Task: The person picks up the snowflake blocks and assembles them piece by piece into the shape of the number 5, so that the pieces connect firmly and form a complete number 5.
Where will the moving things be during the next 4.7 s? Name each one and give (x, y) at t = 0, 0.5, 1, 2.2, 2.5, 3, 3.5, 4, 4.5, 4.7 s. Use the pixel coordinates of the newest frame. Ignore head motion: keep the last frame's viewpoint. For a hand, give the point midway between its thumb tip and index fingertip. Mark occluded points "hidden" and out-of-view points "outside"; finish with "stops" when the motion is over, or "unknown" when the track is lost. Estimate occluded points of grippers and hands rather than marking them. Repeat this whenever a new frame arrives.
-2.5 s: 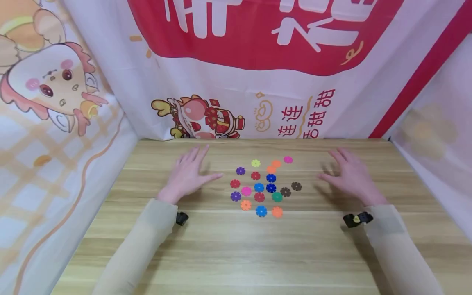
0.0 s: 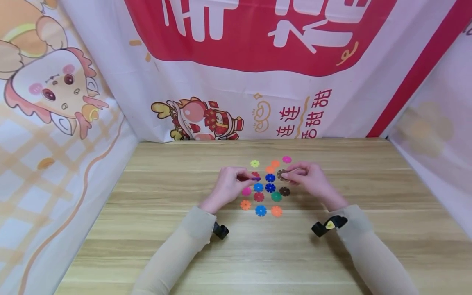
brown snowflake block: (282, 175) (270, 178) (267, 179) (267, 184) (273, 181) (274, 183) (274, 182) (273, 183) stops
purple snowflake block: (256, 179) (259, 179) (260, 181) (260, 184) stops
orange snowflake block: (246, 204) (246, 204) (246, 204) (246, 204) (246, 204) (245, 203) (249, 192) (251, 186) stops
left hand: (253, 181) (256, 181) (257, 182) (256, 186) (248, 194) (243, 204) (245, 192) (247, 183) stops
right hand: (281, 172) (270, 175) (267, 176) (263, 185) (268, 181) (268, 182) (269, 182) (266, 183) (264, 183) (263, 182)

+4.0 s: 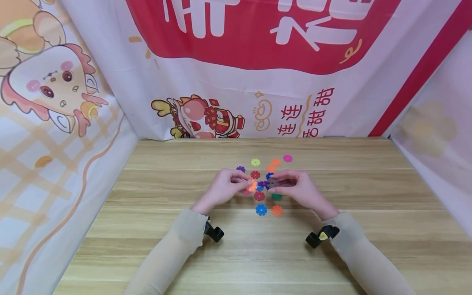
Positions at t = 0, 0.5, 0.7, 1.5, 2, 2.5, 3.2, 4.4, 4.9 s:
orange snowflake block: (252, 186) (254, 185) (253, 186) (254, 188) (257, 188) (261, 182) stops

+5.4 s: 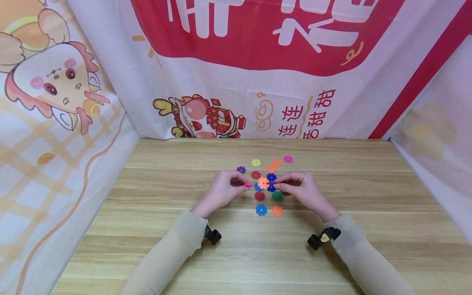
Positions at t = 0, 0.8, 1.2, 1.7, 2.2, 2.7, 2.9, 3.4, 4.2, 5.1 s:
purple snowflake block: (270, 183) (268, 187) (269, 188) (271, 189) (271, 190) (271, 191) (272, 191) (276, 188) stops
orange snowflake block: (263, 183) (262, 187) (261, 188) (262, 190) (262, 191) (262, 192) (263, 191) (266, 189) stops
pink snowflake block: (248, 185) (250, 187) (252, 188) (253, 189) (254, 190) (255, 192) (255, 191) (258, 188) stops
left hand: (247, 187) (248, 188) (249, 189) (250, 190) (251, 191) (251, 193) (252, 192) (246, 186) (234, 182) (234, 185)
right hand: (271, 183) (269, 186) (268, 186) (260, 189) (260, 190) (261, 192) (261, 191) (264, 189) stops

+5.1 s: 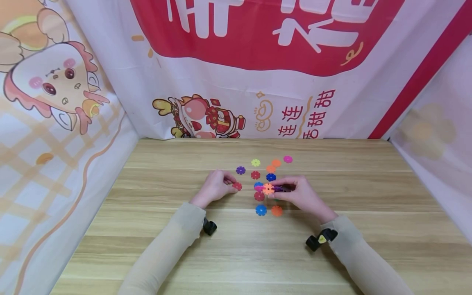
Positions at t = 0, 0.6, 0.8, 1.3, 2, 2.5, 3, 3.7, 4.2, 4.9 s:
red snowflake block: (237, 187) (237, 187) (237, 187) (241, 187) (248, 189) (249, 190) (253, 192) (255, 191) (258, 188) (259, 186)
left hand: (234, 186) (234, 187) (234, 187) (238, 185) (244, 185) (247, 185) (250, 188) (252, 186) (241, 171) (238, 169)

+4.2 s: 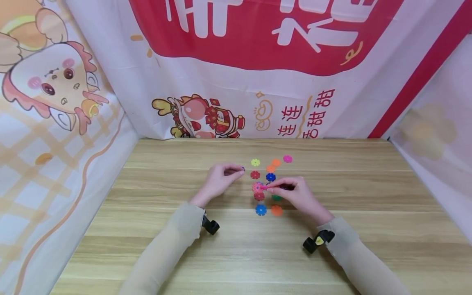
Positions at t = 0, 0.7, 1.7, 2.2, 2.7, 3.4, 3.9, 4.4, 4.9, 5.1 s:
brown snowflake block: hidden hidden hidden hidden hidden (285, 203) (283, 210) (270, 219) (264, 220) (262, 221)
purple snowflake block: hidden hidden hidden hidden hidden hidden (280, 204) (269, 211) (264, 213) (263, 213)
orange snowflake block: hidden hidden hidden hidden hidden (275, 190) (276, 195) (268, 201) (265, 203) (264, 202)
pink snowflake block: (263, 188) (264, 187) (268, 181) (270, 176) (269, 177) (270, 182) (271, 186) (266, 191) stops
red snowflake block: (257, 188) (258, 186) (261, 181) (264, 176) (263, 176) (265, 177) (266, 180) (265, 183) stops
purple snowflake block: (242, 170) (241, 170) (246, 174) (254, 181) (255, 181) (257, 180) (259, 182) stops
left hand: (240, 171) (238, 168) (240, 175) (248, 184) (250, 183) (251, 182) (253, 183) stops
right hand: (264, 188) (266, 186) (269, 181) (271, 177) (270, 178) (265, 178) (266, 177) (262, 180) stops

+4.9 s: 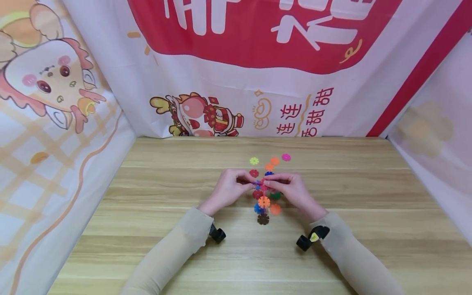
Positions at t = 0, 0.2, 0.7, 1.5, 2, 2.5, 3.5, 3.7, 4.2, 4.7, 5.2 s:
brown snowflake block: (263, 219) (261, 220) (267, 216) (268, 217) (268, 216) (270, 216) (266, 221) (269, 222) (262, 226) (272, 225) (272, 225)
purple snowflake block: (263, 211) (262, 212) (268, 208) (268, 208) (269, 208) (271, 208) (266, 213) (269, 213) (263, 219) (272, 217) (272, 217)
orange snowflake block: (264, 202) (263, 201) (268, 198) (269, 199) (270, 199) (271, 199) (267, 204) (269, 204) (265, 209) (272, 207) (272, 207)
pink snowflake block: (264, 192) (263, 191) (269, 188) (270, 188) (271, 188) (272, 188) (267, 194) (269, 195) (266, 199) (271, 198) (271, 198)
red snowflake block: (254, 173) (254, 173) (254, 173) (254, 172) (253, 172) (248, 179) (249, 186) (250, 187) (253, 188) stops
left hand: (253, 184) (253, 183) (249, 174) (251, 172) (251, 171) (247, 175) (249, 180) (249, 181) (250, 183) stops

